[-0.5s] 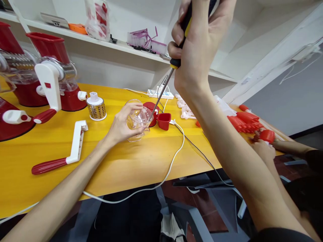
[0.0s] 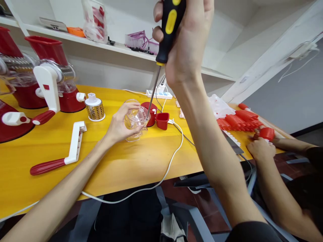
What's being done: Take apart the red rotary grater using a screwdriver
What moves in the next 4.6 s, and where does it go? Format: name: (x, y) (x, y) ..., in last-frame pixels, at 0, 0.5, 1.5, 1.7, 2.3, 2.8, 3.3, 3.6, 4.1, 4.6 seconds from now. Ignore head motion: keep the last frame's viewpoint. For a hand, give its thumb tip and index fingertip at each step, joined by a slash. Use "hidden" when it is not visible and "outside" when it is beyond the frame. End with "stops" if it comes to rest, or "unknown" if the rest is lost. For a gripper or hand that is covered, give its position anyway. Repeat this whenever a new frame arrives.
black and yellow screwdriver: (162, 57) (163, 55) (163, 56) (164, 56) (166, 57) (173, 56) (191, 40) (173, 57) (168, 59) (160, 54)
left hand: (144, 125)/(142, 109) (144, 125)/(141, 107) (144, 125)/(141, 107) (144, 125)/(140, 107) (144, 125)/(141, 107) (145, 125)/(140, 106) (144, 126)/(139, 102) (144, 125)/(140, 105) (145, 124)/(142, 109) (145, 124)/(141, 108)

